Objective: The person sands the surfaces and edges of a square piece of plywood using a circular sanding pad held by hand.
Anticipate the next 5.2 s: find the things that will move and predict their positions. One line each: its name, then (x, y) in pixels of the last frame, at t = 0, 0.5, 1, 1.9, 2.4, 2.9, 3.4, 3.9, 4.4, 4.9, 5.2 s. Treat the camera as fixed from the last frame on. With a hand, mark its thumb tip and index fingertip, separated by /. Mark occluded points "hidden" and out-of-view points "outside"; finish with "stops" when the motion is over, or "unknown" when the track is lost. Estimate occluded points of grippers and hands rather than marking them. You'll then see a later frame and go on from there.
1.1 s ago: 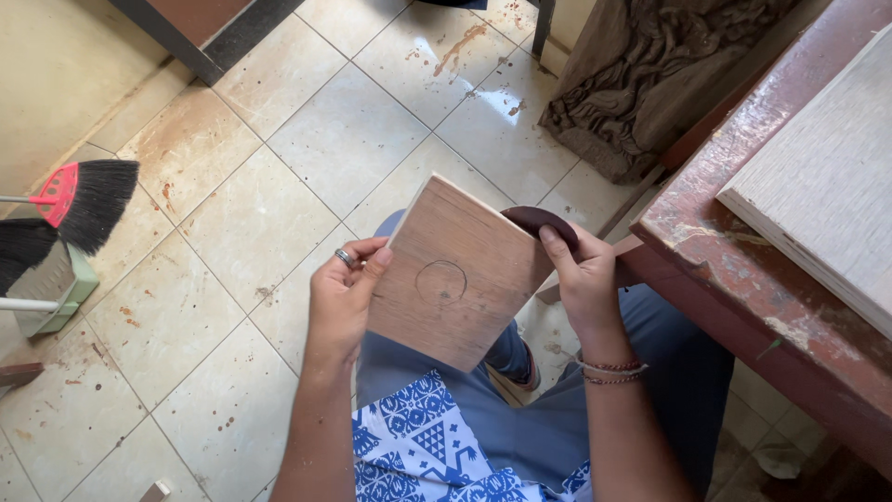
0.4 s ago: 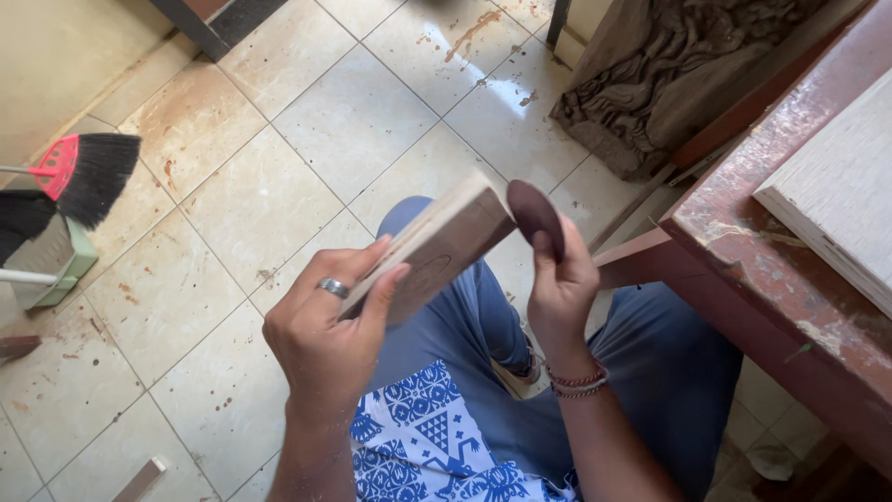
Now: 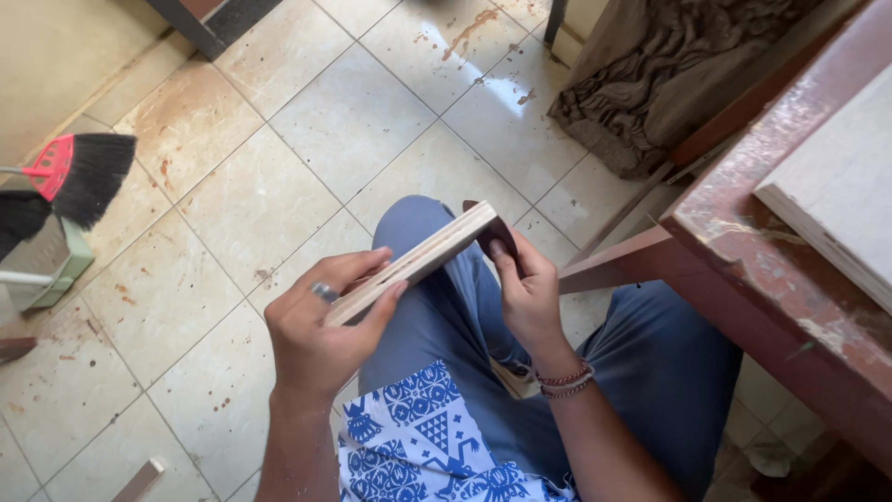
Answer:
small square plywood piece: (413, 266) (437, 244) (459, 251) (451, 244) (435, 271) (452, 260) (458, 250) (450, 286) stops
round sanding pad: (492, 234) (542, 207) (506, 204) (401, 308) (507, 214) (470, 247) (411, 313) (538, 261) (485, 324) (524, 294) (488, 325)
left hand: (406, 282)/(382, 257) (431, 271)/(409, 261) (443, 270)/(430, 270) (436, 276)/(418, 275) (433, 279)/(415, 278) (432, 282)/(414, 281) (440, 286)/(425, 284) (448, 315)/(453, 322) (436, 313)/(450, 326) (438, 316)/(449, 329) (432, 315)/(444, 333)
right hand: (494, 243)/(484, 216) (526, 221)/(521, 183) (484, 252)/(461, 224) (440, 313)/(405, 285) (485, 266)/(459, 246) (458, 285)/(433, 257) (446, 309)/(417, 288) (521, 310)/(503, 282) (507, 334)/(479, 308) (527, 329)/(498, 303) (511, 335)/(485, 308)

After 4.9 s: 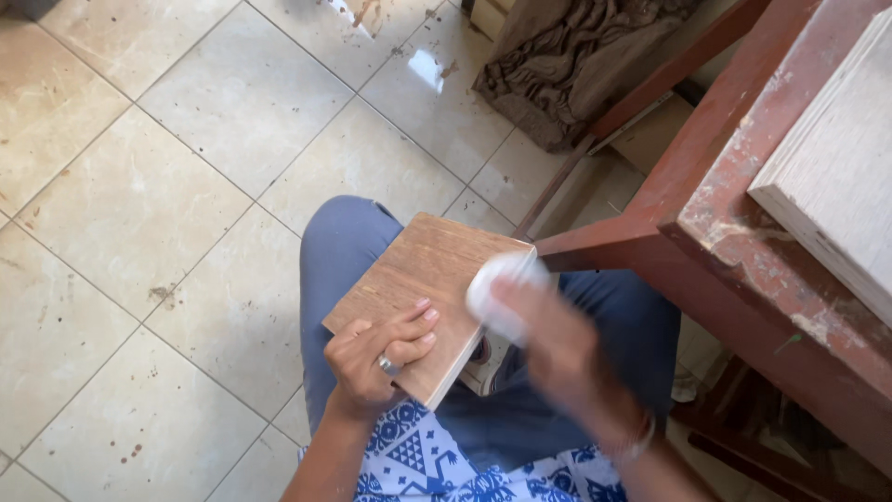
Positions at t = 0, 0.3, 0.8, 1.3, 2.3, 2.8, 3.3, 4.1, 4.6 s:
round sanding pad: (510, 296) (478, 337) (495, 321) (480, 334) (477, 326) (498, 301) (537, 272) (529, 298) (530, 302)
left hand: (417, 331)/(428, 342) (411, 332)/(424, 347) (416, 330)/(418, 352) (423, 328)/(419, 345) (404, 326)/(414, 345) (409, 318)/(418, 344) (437, 339)/(423, 355) (430, 359)/(450, 360) (428, 401)/(436, 403)
right hand: (518, 334)/(483, 308) (505, 345)/(472, 318) (510, 351)/(473, 323) (493, 352)/(464, 328) (492, 346)/(462, 321) (503, 334)/(471, 306) (535, 286)/(521, 264) (524, 285)/(512, 272) (525, 286)/(513, 273)

